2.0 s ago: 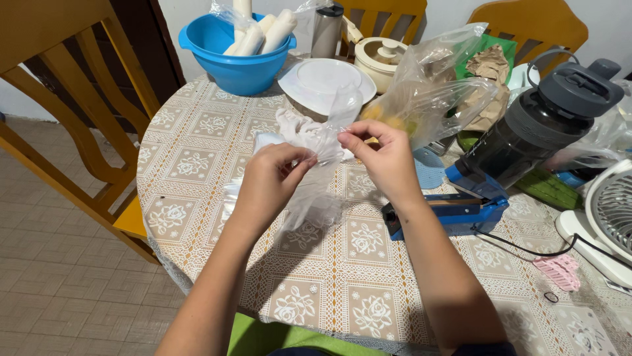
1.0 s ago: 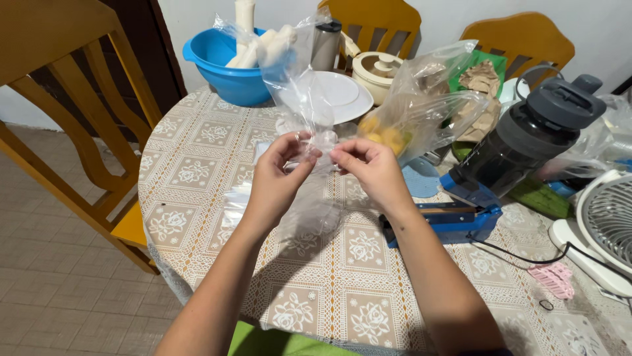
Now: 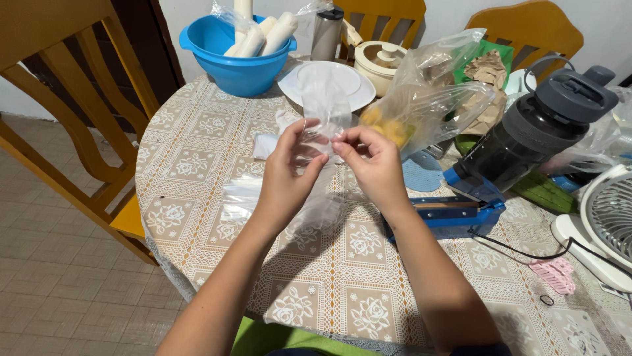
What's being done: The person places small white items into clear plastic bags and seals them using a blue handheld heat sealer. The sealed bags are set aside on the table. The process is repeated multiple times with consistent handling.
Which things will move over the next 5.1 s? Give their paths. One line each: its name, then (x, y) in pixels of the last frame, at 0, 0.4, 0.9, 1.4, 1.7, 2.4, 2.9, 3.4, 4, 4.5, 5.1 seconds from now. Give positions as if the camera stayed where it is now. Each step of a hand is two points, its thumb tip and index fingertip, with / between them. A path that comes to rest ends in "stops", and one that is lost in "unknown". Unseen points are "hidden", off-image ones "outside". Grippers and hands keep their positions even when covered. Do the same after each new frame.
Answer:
clear plastic bag: (326, 138) (322, 155) (323, 150) (320, 150) (323, 150) (351, 164) (406, 204) (428, 201) (435, 211) (434, 214) (433, 217)
left hand: (327, 159)/(315, 123) (324, 156)/(313, 129) (320, 143)/(319, 141) (321, 139)/(318, 137) (323, 140)/(318, 131) (333, 137)/(313, 115) (382, 151)/(365, 135) (416, 150)/(394, 110) (434, 212)/(435, 189) (430, 214)/(430, 188) (431, 216)/(426, 192)
right hand: (336, 146)/(338, 144) (340, 141)/(336, 140) (340, 147)/(344, 144) (339, 148)/(344, 144) (352, 136)/(336, 138) (371, 193)/(370, 175) (442, 227)/(441, 216) (461, 227)/(457, 216) (456, 217)/(454, 206) (450, 215)/(453, 206) (452, 221)/(453, 212)

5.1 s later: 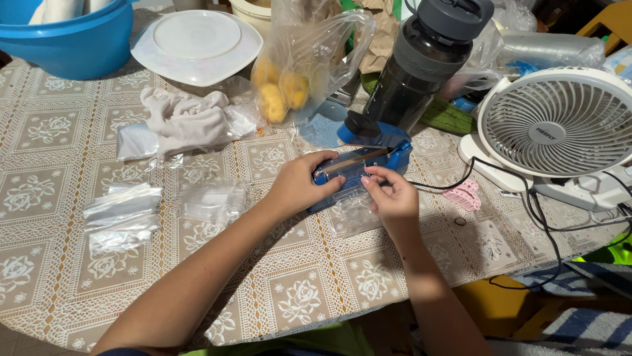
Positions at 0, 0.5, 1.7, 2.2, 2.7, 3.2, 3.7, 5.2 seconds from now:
clear plastic bag: (346, 182) (346, 182) (349, 201) (350, 202) (348, 190) (348, 189) (349, 189) (351, 201)
right hand: (364, 180)/(365, 170) (388, 165)/(392, 156) (341, 165)/(334, 147) (338, 166)/(334, 148) (367, 134)/(364, 112) (368, 137)/(363, 112) (364, 183)/(373, 173) (342, 164)/(333, 152)

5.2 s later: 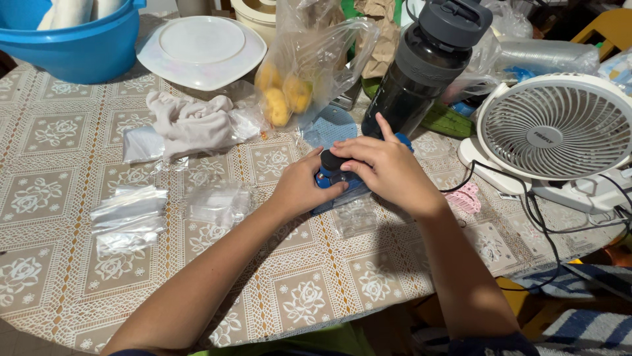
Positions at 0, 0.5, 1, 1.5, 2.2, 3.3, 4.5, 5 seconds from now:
clear plastic bag: (353, 203) (352, 204) (349, 190) (349, 187) (347, 183) (345, 181) (349, 182) (350, 184)
left hand: (344, 189)/(337, 161) (343, 190)/(337, 162) (342, 188)/(337, 159) (345, 185)/(337, 152) (343, 182)/(337, 156) (323, 156)/(312, 160) (329, 170)/(323, 168) (343, 181)/(335, 156)
right hand: (344, 166)/(335, 154) (349, 161)/(338, 147) (400, 161)/(400, 163) (369, 189)/(372, 183) (370, 191)/(367, 181) stops

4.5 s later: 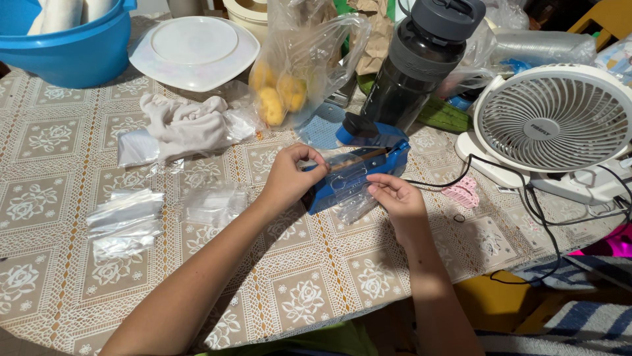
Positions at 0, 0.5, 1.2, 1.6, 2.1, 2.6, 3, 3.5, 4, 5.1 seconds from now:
clear plastic bag: (346, 181) (347, 183) (347, 183) (346, 185) (351, 195) (351, 194) (347, 188) (346, 186) (351, 192) (234, 230)
left hand: (325, 169)/(319, 168) (339, 180)/(331, 155) (337, 181)/(330, 159) (337, 183)/(332, 161) (338, 184)/(330, 161) (337, 184)/(331, 162) (337, 183)/(328, 159) (336, 182)/(329, 157) (335, 160)/(336, 151) (173, 176)/(202, 192)
right hand: (371, 190)/(368, 179) (371, 190)/(368, 180) (378, 184)/(375, 176) (373, 143)/(370, 109) (344, 163)/(336, 150) (341, 166)/(333, 154) (355, 148)/(347, 133) (386, 171)/(389, 171) (364, 195)/(369, 175) (248, 233)/(233, 184)

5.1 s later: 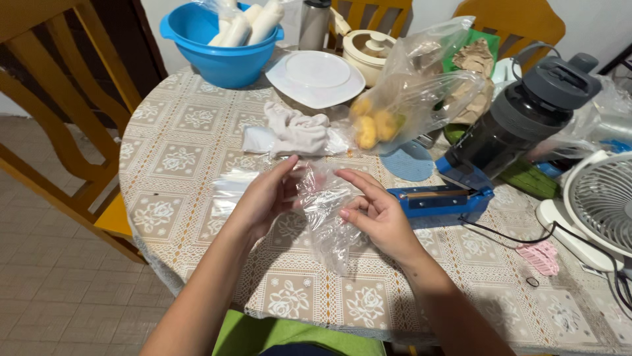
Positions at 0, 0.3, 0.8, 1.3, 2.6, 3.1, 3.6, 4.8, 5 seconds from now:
clear plastic bag: (328, 213) (314, 203) (303, 164) (284, 193) (278, 195) (280, 193) (273, 195) (284, 202) (289, 204)
white cloth: (297, 130) (297, 130) (297, 130) (297, 130) (297, 130) (297, 130) (288, 125) (291, 149) (293, 147)
left hand: (293, 158)/(306, 177) (281, 138)/(289, 135) (295, 144)/(308, 121) (289, 158)/(277, 136) (270, 138)/(269, 134) (296, 149)/(281, 137) (278, 150)/(278, 150) (290, 151)/(291, 154) (297, 156)/(299, 155)
right hand: (343, 216)/(340, 173) (336, 215)/(343, 165) (361, 109)/(317, 112) (299, 133)/(297, 125) (325, 179)/(326, 178) (308, 147)/(307, 145) (309, 121)/(307, 113) (291, 131)/(302, 109) (296, 122)/(302, 111)

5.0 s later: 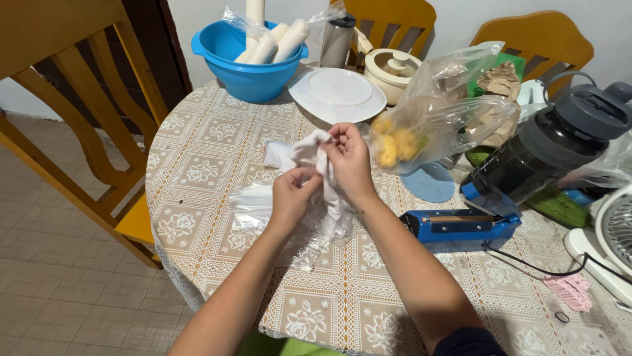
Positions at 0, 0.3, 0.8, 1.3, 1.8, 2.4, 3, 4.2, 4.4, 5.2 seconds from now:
clear plastic bag: (310, 225) (307, 223) (307, 218) (303, 211) (292, 210) (305, 212) (319, 207) (322, 211) (318, 215) (331, 196)
white cloth: (318, 168) (318, 154) (319, 173) (313, 183) (339, 142) (310, 143) stops
left hand: (321, 177)/(323, 176) (316, 171)/(317, 170) (309, 165)/(310, 167) (307, 166)/(300, 161) (282, 159)/(283, 161) (299, 163)/(301, 163) (309, 172)/(315, 180) (336, 179)/(340, 175) (348, 176)/(352, 167) (337, 158)/(340, 153)
right hand: (323, 144)/(330, 133) (345, 135)/(341, 128) (326, 144)/(318, 145) (315, 157)/(308, 165) (357, 91)/(348, 87) (323, 178)/(323, 169) (364, 171)/(364, 164) (355, 172)/(358, 159) (357, 169)/(357, 161) (374, 150)/(379, 144)

